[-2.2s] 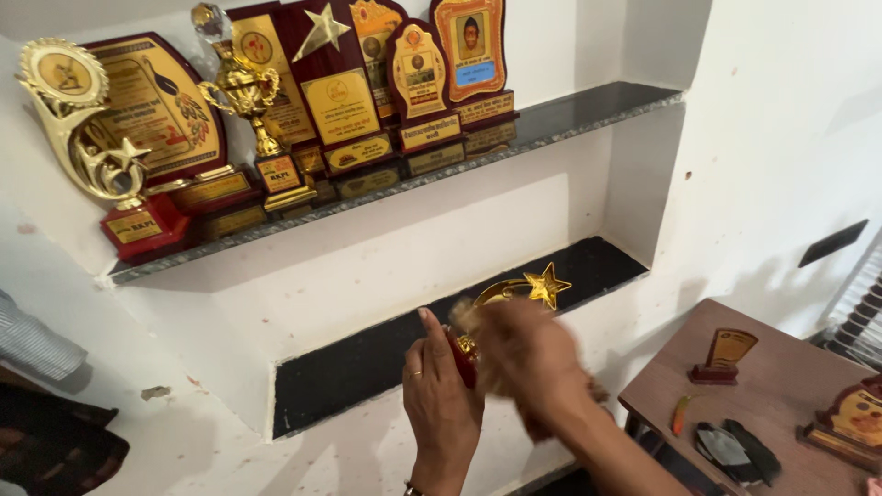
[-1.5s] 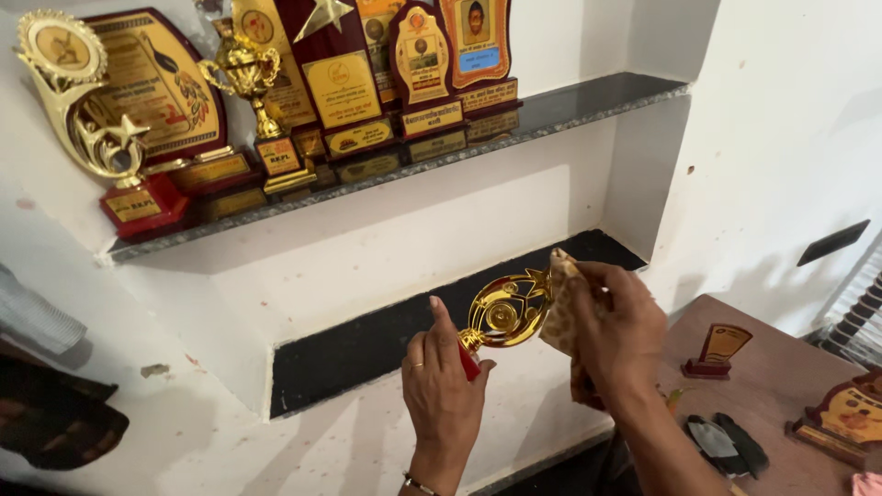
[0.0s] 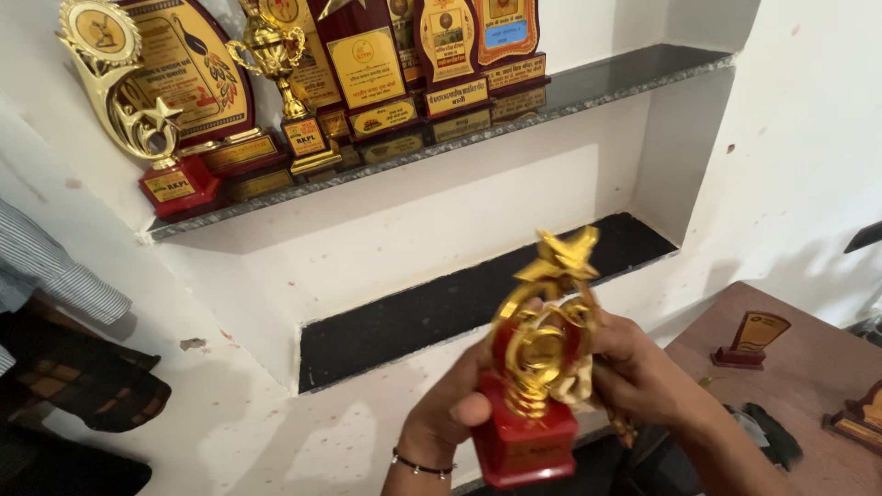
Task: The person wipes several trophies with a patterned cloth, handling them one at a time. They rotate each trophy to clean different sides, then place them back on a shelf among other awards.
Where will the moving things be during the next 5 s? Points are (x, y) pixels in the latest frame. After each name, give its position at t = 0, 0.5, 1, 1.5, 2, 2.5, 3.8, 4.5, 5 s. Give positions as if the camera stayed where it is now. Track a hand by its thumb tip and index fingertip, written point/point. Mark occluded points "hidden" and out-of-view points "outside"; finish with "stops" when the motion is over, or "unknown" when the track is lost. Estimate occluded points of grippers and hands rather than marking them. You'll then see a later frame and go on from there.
gold star trophy with red base: (535, 365) (555, 333) (552, 295) (526, 331) (527, 298) (543, 317) (556, 297) (522, 294) (493, 291)
patterned cloth: (590, 389) (608, 409) (578, 366) (590, 368) (566, 409) (605, 427) (607, 419) (594, 401) (603, 385)
left hand: (461, 398)/(545, 333) (508, 379)/(496, 279) (576, 354)/(483, 278) (524, 399)/(545, 333) (542, 360)/(501, 308) (524, 370)/(543, 334) (546, 352)/(518, 294) (524, 323)/(507, 294) (469, 317)/(501, 293)
right hand: (581, 368)/(553, 361) (584, 355)/(559, 340) (527, 424)/(575, 307) (558, 400)/(551, 328) (540, 385)/(541, 322) (575, 362)/(557, 327) (578, 352)/(566, 320) (589, 341)/(572, 331) (588, 339)/(565, 332)

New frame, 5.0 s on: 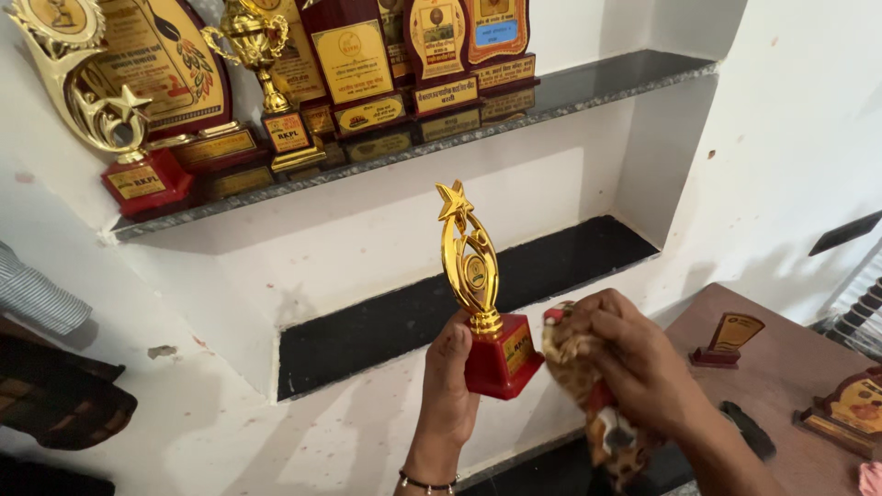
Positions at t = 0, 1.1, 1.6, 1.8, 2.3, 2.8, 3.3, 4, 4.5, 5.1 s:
gold star trophy with red base: (481, 296) (495, 304) (570, 302) (584, 282) (663, 279) (653, 264) (669, 264) (693, 250) (707, 240) (663, 262)
patterned cloth: (590, 393) (534, 383) (603, 391) (605, 377) (705, 359) (761, 344) (763, 336) (764, 321) (788, 306) (779, 308)
left hand: (457, 323)/(488, 299) (469, 339)/(507, 305) (545, 313)/(539, 322) (580, 317)/(560, 281) (639, 287)/(660, 272) (621, 276)/(661, 266) (635, 276)/(687, 261) (681, 268)/(700, 279) (705, 269)/(727, 263) (630, 258)/(665, 251)
right hand: (575, 346)/(552, 339) (540, 367)/(519, 355) (610, 343)/(593, 330) (616, 332)/(610, 320) (703, 313)/(685, 315) (771, 334)/(744, 315) (764, 320)/(740, 311) (766, 335)/(760, 316) (807, 327)/(794, 312) (791, 277)/(793, 259)

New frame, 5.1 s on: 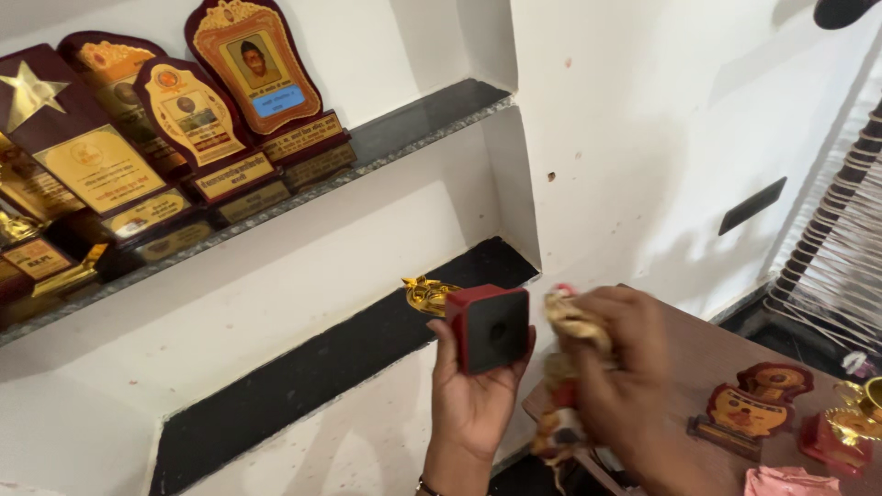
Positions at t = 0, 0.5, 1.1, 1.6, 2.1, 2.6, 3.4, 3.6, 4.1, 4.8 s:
gold star trophy with red base: (471, 317) (467, 332) (450, 312) (472, 320) (500, 337) (563, 299) (530, 338) (541, 329) (527, 314) (503, 332)
patterned cloth: (565, 365) (525, 363) (599, 372) (596, 401) (544, 413) (588, 391) (595, 399) (596, 392) (555, 401) (544, 376)
left hand: (429, 323)/(479, 300) (429, 333)/(480, 312) (430, 342)/(477, 311) (448, 358)/(488, 317) (484, 386)/(476, 287) (527, 338)/(515, 312) (481, 373)/(543, 326) (511, 334)/(509, 305) (525, 347)/(498, 313) (457, 335)/(527, 336)
right hand: (576, 326)/(574, 307) (533, 361)/(514, 337) (598, 330)/(592, 320) (570, 344)/(560, 342) (543, 420)/(525, 398) (589, 348)/(587, 331) (599, 366)/(567, 373) (612, 340)/(573, 348) (542, 380)/(540, 373) (560, 359)/(544, 354)

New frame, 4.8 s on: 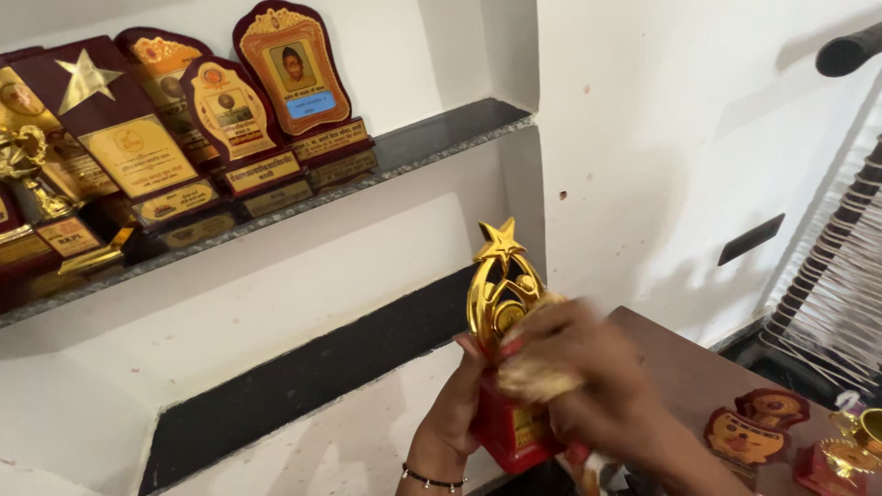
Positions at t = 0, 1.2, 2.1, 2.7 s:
gold star trophy with red base: (503, 338) (500, 347) (497, 357) (504, 337)
patterned cloth: (540, 375) (553, 298) (518, 318) (542, 335)
right hand: (556, 360)/(541, 353) (530, 319)/(545, 306) (506, 345)/(515, 329) (539, 367)/(538, 356)

